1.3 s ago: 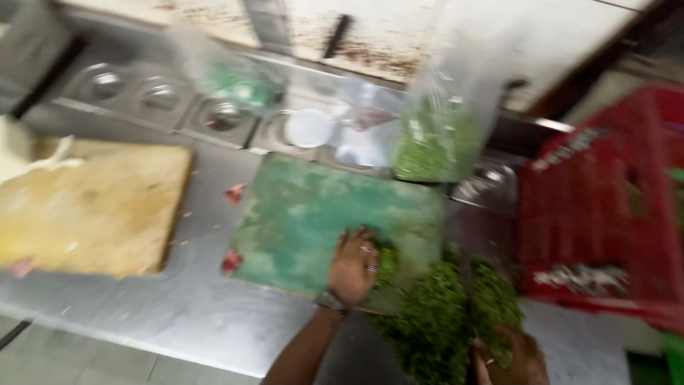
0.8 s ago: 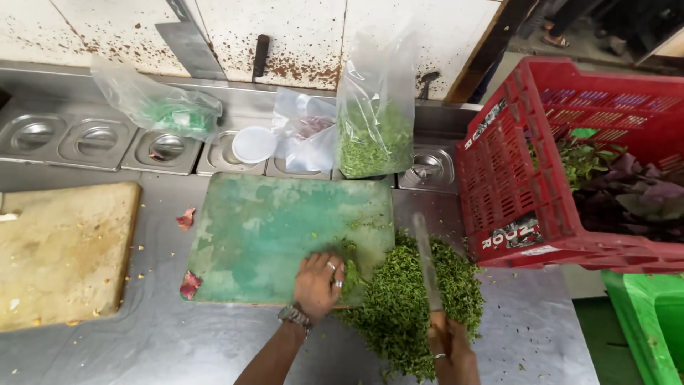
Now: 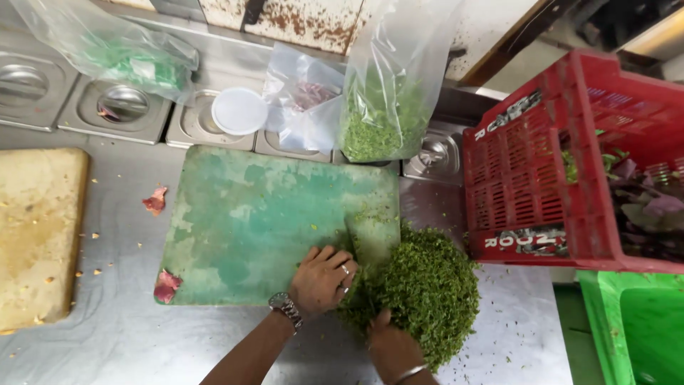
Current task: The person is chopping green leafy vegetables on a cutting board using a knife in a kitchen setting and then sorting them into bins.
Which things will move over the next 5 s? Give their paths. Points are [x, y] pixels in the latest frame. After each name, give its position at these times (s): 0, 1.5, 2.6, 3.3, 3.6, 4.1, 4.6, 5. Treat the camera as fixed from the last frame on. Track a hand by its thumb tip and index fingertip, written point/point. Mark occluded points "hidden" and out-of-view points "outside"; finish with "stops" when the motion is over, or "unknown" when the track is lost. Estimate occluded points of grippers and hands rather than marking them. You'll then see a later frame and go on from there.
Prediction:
wooden-handled knife: [371, 296] [358, 286] [346, 300] [346, 289] [346, 289] [358, 292] [461, 328] [464, 300]
bunch of leafy greens: [348, 280] [346, 270] [344, 272] [344, 269] [344, 268] [344, 267] [349, 255] [344, 273]
left hand: [347, 277]/[352, 268] [350, 269]/[349, 262] [348, 264]/[346, 260] [346, 258]/[343, 256] [347, 257]/[344, 255] [350, 253]/[347, 254] [358, 239]/[358, 235] [347, 256]/[342, 256]
right hand: [380, 329]/[391, 321] [355, 324]/[367, 320] [333, 339]/[343, 330] [329, 335]/[339, 334] [327, 343]/[331, 338] [341, 326]/[354, 326] [433, 340]/[443, 339] [391, 323]/[406, 290]

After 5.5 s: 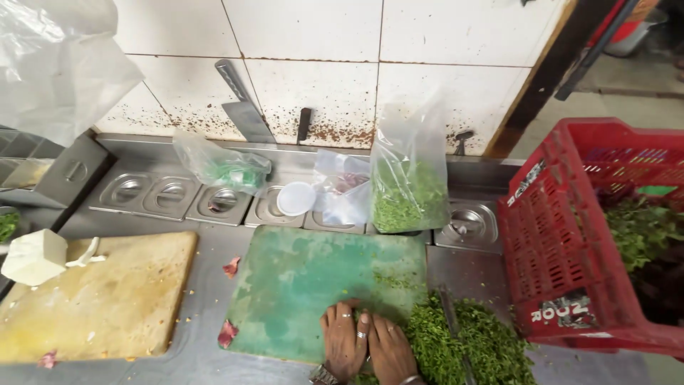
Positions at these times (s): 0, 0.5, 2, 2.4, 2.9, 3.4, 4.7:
wooden-handled knife: [462, 351] [462, 351] [382, 364] [379, 379] [373, 359] [370, 359] [354, 381]
left hand: [359, 314]/[354, 303] [358, 310]/[358, 303] [365, 340]/[366, 331] [364, 335]/[366, 324] [365, 327]/[364, 324] [365, 323]/[363, 321] [364, 319]/[362, 321]
right hand: [371, 336]/[369, 310] [442, 364]/[457, 338] outside outside outside outside outside

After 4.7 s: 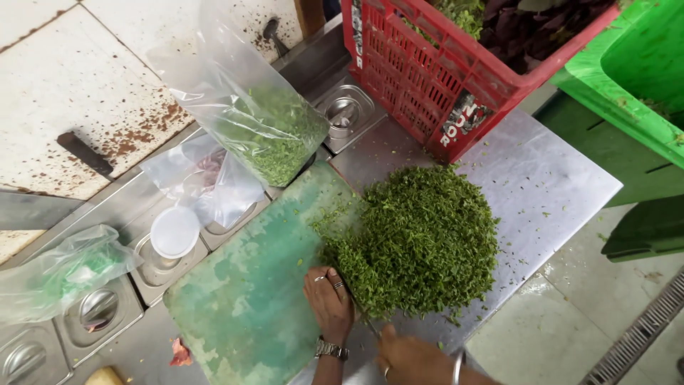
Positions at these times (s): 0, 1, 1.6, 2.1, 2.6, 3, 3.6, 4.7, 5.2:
wooden-handled knife: [366, 317] [438, 250] [428, 244] [428, 244] [428, 244] [441, 247] [381, 301] [379, 308] [380, 319]
bunch of leafy greens: [340, 284] [333, 289] [333, 301] [333, 296] [331, 290] [340, 298] [347, 306] [342, 309] [342, 310]
left hand: [332, 271]/[332, 274] [332, 280]/[326, 274] [324, 288]/[321, 286] [323, 290]/[319, 288] [318, 281]/[314, 280] [331, 290]/[327, 284] [345, 299]/[338, 291] [342, 301]/[335, 294] [338, 296]/[333, 292]
right hand: [382, 354]/[387, 334] [446, 274]/[451, 256] [358, 323]/[333, 284] [348, 293]/[328, 274] [434, 259]/[435, 235] [462, 270]/[462, 245] [409, 327]/[415, 319] [403, 344]/[405, 330] [404, 353]/[404, 339]

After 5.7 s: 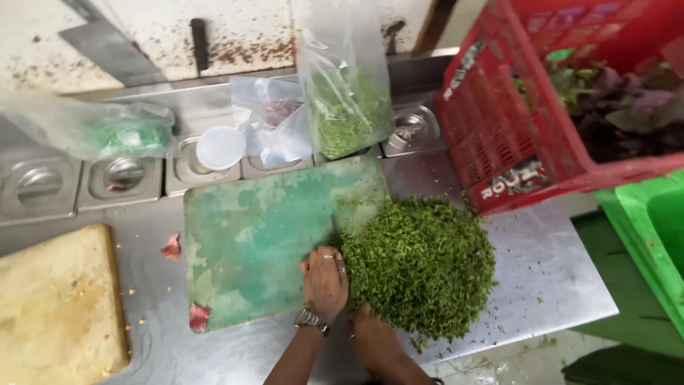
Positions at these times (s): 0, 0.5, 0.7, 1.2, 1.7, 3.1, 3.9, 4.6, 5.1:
wooden-handled knife: [352, 291] [398, 288] [443, 271] [419, 258] [419, 258] [423, 261] [364, 294] [350, 276] [347, 280]
left hand: [339, 260]/[337, 257] [341, 263]/[337, 251] [341, 264]/[337, 254] [334, 266]/[327, 258] [333, 256]/[324, 267] [332, 271]/[330, 260] [333, 281]/[337, 276] [327, 282]/[334, 278] [322, 283]/[332, 279]
right hand: [354, 336]/[364, 322] [409, 315]/[418, 311] [436, 287]/[447, 280] [345, 300]/[340, 247] [345, 286]/[336, 241] [440, 297]/[452, 269] [377, 327]/[384, 320] [363, 317]/[369, 301] [361, 323]/[367, 306]

